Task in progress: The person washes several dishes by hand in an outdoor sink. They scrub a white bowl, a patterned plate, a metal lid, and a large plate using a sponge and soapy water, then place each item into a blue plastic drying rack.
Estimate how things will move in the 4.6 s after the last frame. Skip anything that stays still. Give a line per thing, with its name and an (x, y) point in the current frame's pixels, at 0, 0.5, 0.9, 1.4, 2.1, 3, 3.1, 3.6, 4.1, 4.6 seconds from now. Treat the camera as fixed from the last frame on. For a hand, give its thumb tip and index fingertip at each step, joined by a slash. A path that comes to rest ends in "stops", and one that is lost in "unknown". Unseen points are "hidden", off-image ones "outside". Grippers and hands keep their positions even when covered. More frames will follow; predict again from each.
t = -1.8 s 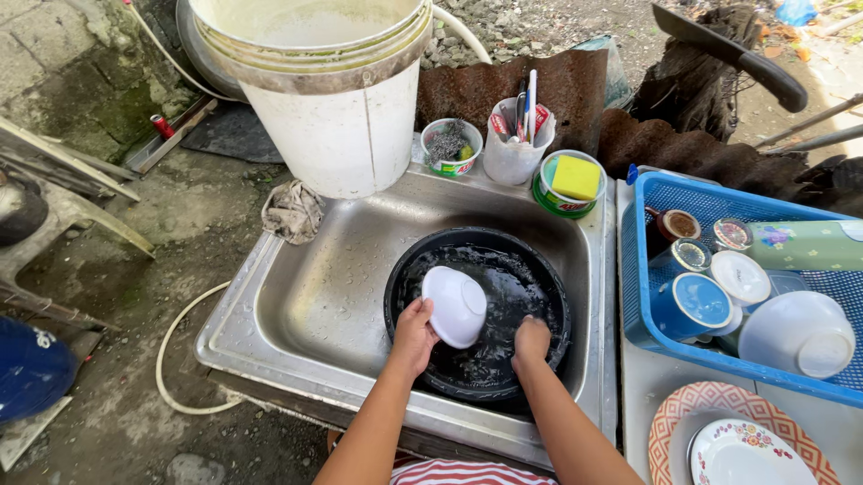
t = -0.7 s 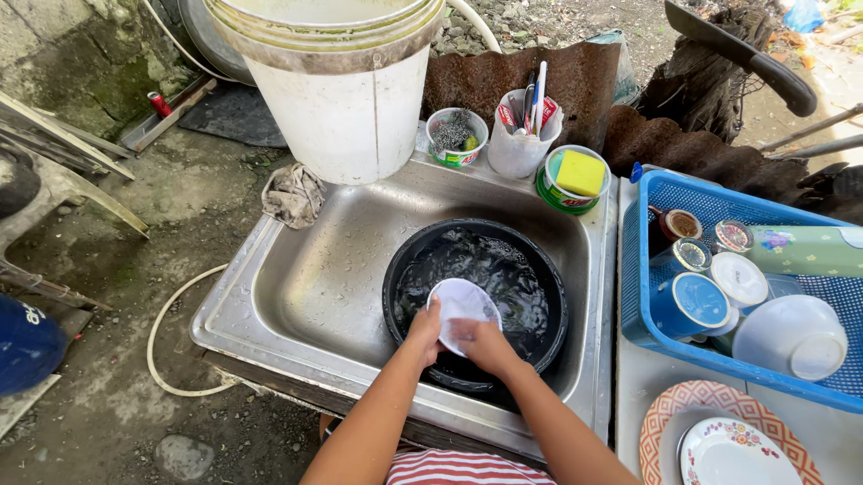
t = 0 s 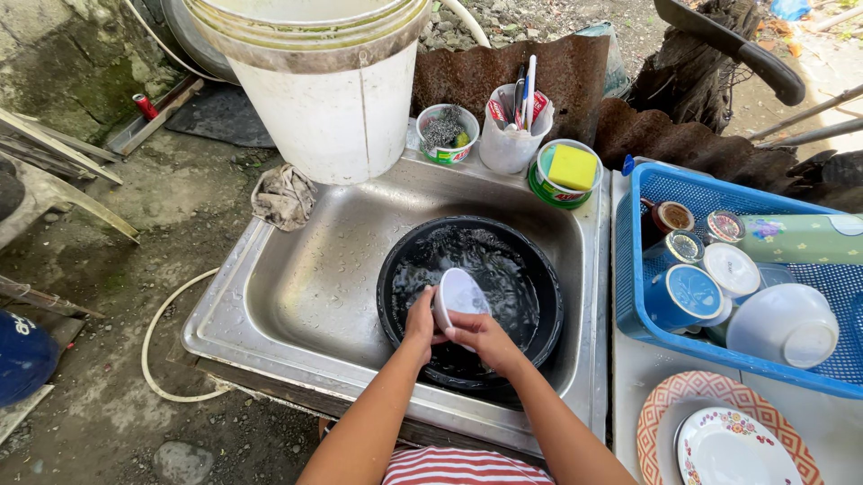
small white bowl: (461, 302) (449, 299) (452, 294) (468, 290) (479, 306) (467, 302) (471, 302) (473, 282) (446, 294) (434, 282)
left hand: (427, 292)/(440, 294) (417, 288)/(422, 283) (441, 291)/(449, 283) (448, 287)/(458, 277) (464, 311)/(444, 282) (432, 295)/(448, 301) (439, 296)/(454, 303) (428, 284)/(450, 286) (433, 284)/(444, 283) (430, 278)/(444, 278)
right hand: (446, 331)/(433, 316) (511, 301)/(508, 299) (464, 274)/(453, 264) (487, 262)/(472, 255) (501, 304)/(509, 293) (463, 332)/(458, 320) (461, 327)/(459, 304) (517, 267)/(497, 272) (487, 273)/(462, 279) (506, 286)/(489, 288)

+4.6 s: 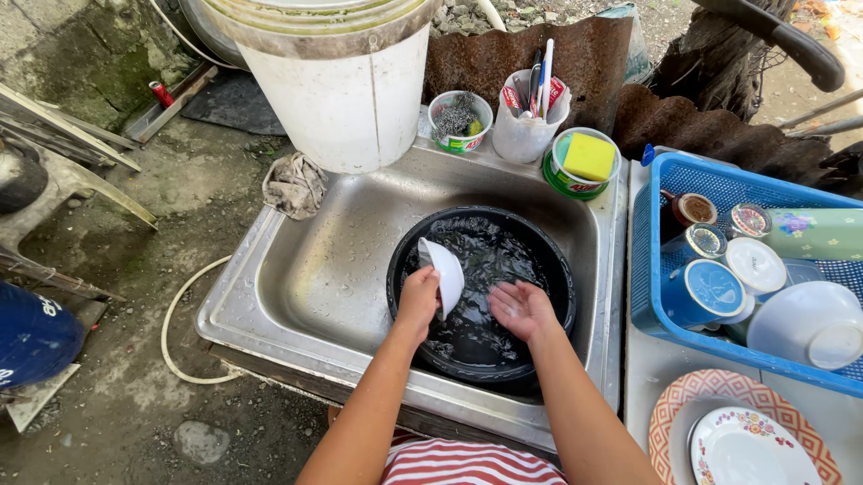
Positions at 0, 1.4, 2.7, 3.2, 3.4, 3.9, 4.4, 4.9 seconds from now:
small white bowl: (441, 276) (470, 292) (489, 288) (453, 284) (463, 290) (493, 280) (490, 300) (477, 300)
left hand: (437, 272)/(451, 272) (431, 279)/(446, 282) (441, 277)/(466, 277) (437, 271)/(453, 272) (455, 276)/(469, 279) (479, 283)/(493, 277) (467, 313)/(469, 300) (450, 281)/(470, 286)
right hand: (514, 279)/(497, 281) (461, 318)/(452, 301) (526, 273)/(512, 272) (467, 274)/(456, 265) (464, 262)/(464, 248) (520, 263)/(492, 270) (514, 305)/(521, 291) (488, 309)/(500, 272)

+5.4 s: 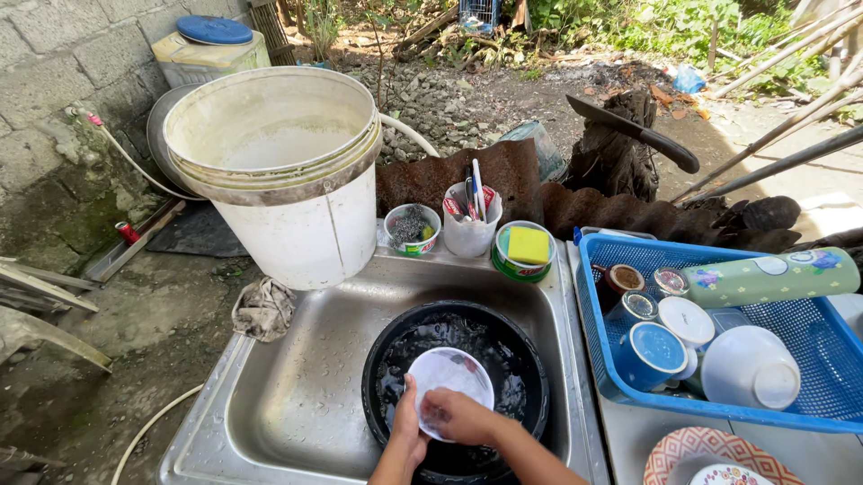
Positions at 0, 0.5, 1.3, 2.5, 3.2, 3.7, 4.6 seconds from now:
small white bowl: (450, 388) (460, 391) (447, 369) (565, 303) (758, 367) (749, 361) (749, 361)
small white floral plate: (731, 478) (731, 478) (731, 478) (731, 478) (731, 478) (731, 478) outside
left hand: (409, 375)/(440, 377) (419, 378)/(448, 381) (411, 366)/(419, 361) (470, 382)/(478, 368) (451, 405)/(459, 403) (450, 406)/(458, 404) (447, 399)/(459, 402)
right hand: (439, 425)/(432, 411) (451, 413)/(448, 387) (499, 349)/(491, 354) (586, 339)/(623, 300) (801, 392)/(813, 353) (824, 459)/(836, 460) (769, 483)/(772, 477)

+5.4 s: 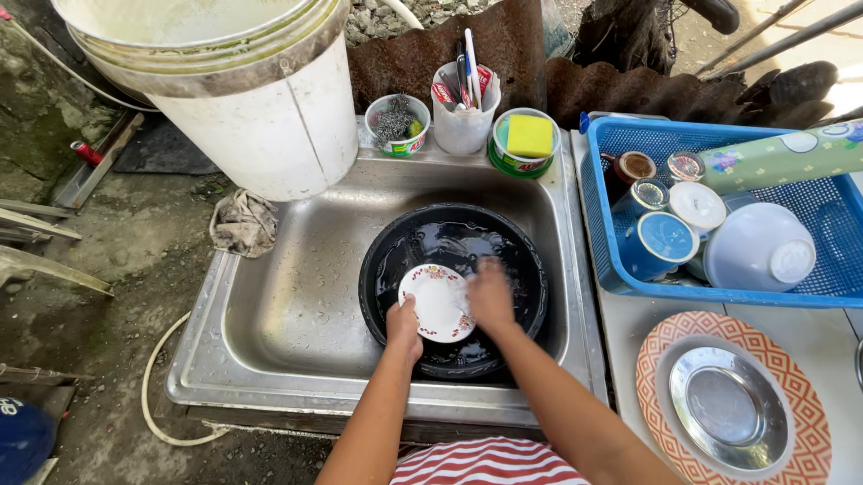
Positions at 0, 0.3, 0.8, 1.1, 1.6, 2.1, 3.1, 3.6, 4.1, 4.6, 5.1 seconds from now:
left hand: (410, 297)/(421, 294) (393, 296)/(409, 291) (403, 289)/(421, 282) (404, 288)/(424, 282) (404, 289)/(426, 282) (411, 291)/(430, 286) (405, 293)/(430, 295) (386, 288)/(418, 282) (391, 291)/(422, 283) (410, 288)/(435, 289) (406, 292)/(411, 283)
right hand: (470, 278)/(480, 258) (433, 322)/(423, 313) (462, 307)/(456, 290) (436, 333)/(425, 310) (442, 348)/(427, 318) (438, 338)/(422, 307) (437, 331)/(432, 302) (451, 310)/(451, 278) (444, 297)/(449, 260) (453, 316)/(443, 291) (494, 266)/(486, 277)

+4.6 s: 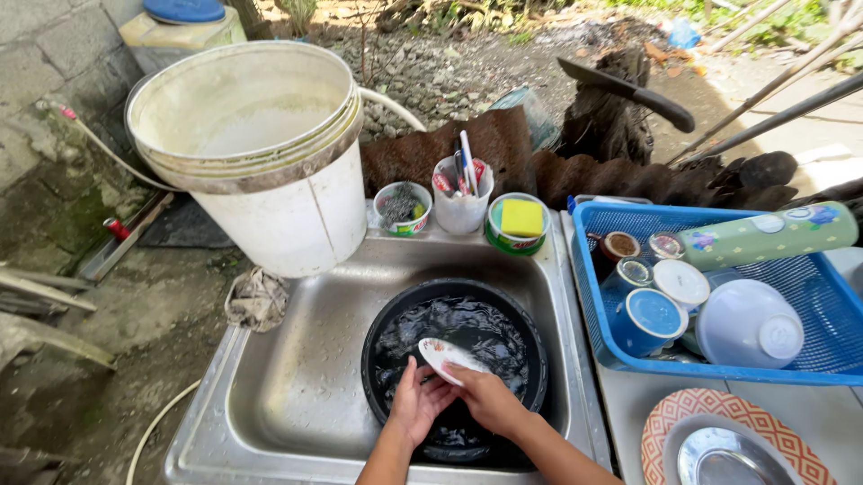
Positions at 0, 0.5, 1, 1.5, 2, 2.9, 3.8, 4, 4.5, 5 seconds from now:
small white floral plate: (453, 362) (429, 368) (464, 359) (448, 376) (436, 377) (441, 381) (429, 373) (440, 371) (439, 375) (461, 388)
left hand: (414, 358)/(439, 360) (410, 363)/(415, 354) (464, 391)/(470, 374) (398, 356)/(436, 355) (390, 358)/(425, 349) (407, 355)/(431, 354) (401, 366)/(410, 361) (404, 365)/(413, 360) (421, 374)/(423, 364) (446, 377)/(449, 370)
right hand: (456, 389)/(447, 363) (498, 339)/(490, 349) (477, 348)/(475, 339) (471, 364)/(473, 351) (438, 384)/(444, 344) (454, 408)/(439, 385) (427, 399)/(444, 362) (421, 410)/(426, 363) (468, 346)/(453, 341) (449, 352)/(455, 344)

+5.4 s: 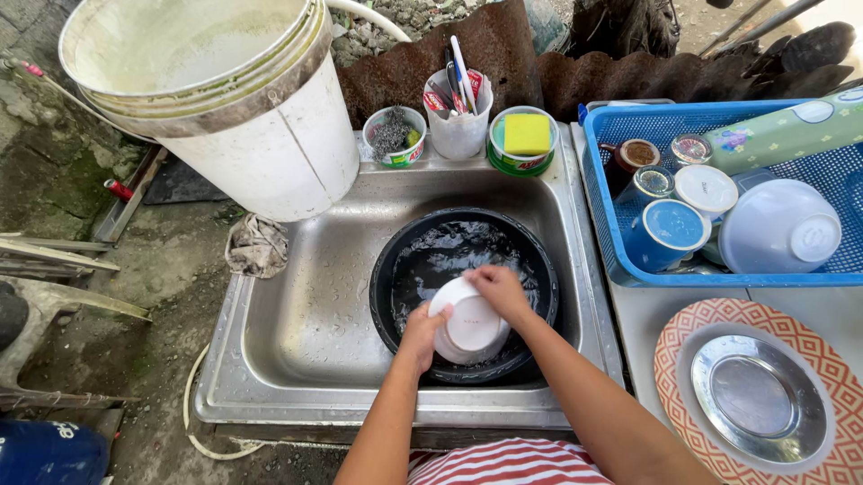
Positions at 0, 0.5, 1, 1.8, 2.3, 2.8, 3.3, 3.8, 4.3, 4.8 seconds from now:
small white floral plate: (469, 321) (444, 301) (491, 247) (789, 232) (783, 238) stops
shiny metal lid (small steel plate): (758, 399) (758, 399) (758, 399) (758, 399) (758, 399) (740, 399) (538, 324) (459, 315) (437, 297) (437, 297)
left hand: (449, 309)/(455, 305) (434, 309)/(430, 296) (455, 314)/(464, 308) (452, 317)/(462, 314) (451, 317)/(461, 314) (454, 314)/(465, 312) (443, 309)/(457, 309) (426, 303)/(432, 297) (410, 304)/(421, 293) (410, 303)/(424, 293)
right hand: (474, 281)/(478, 283) (457, 293)/(447, 287) (530, 230)/(524, 226) (844, 201)/(833, 192) outside (768, 386)/(786, 382) (568, 307)/(579, 299) (488, 304)/(491, 288) (448, 318)/(442, 299) (465, 305)/(458, 283)

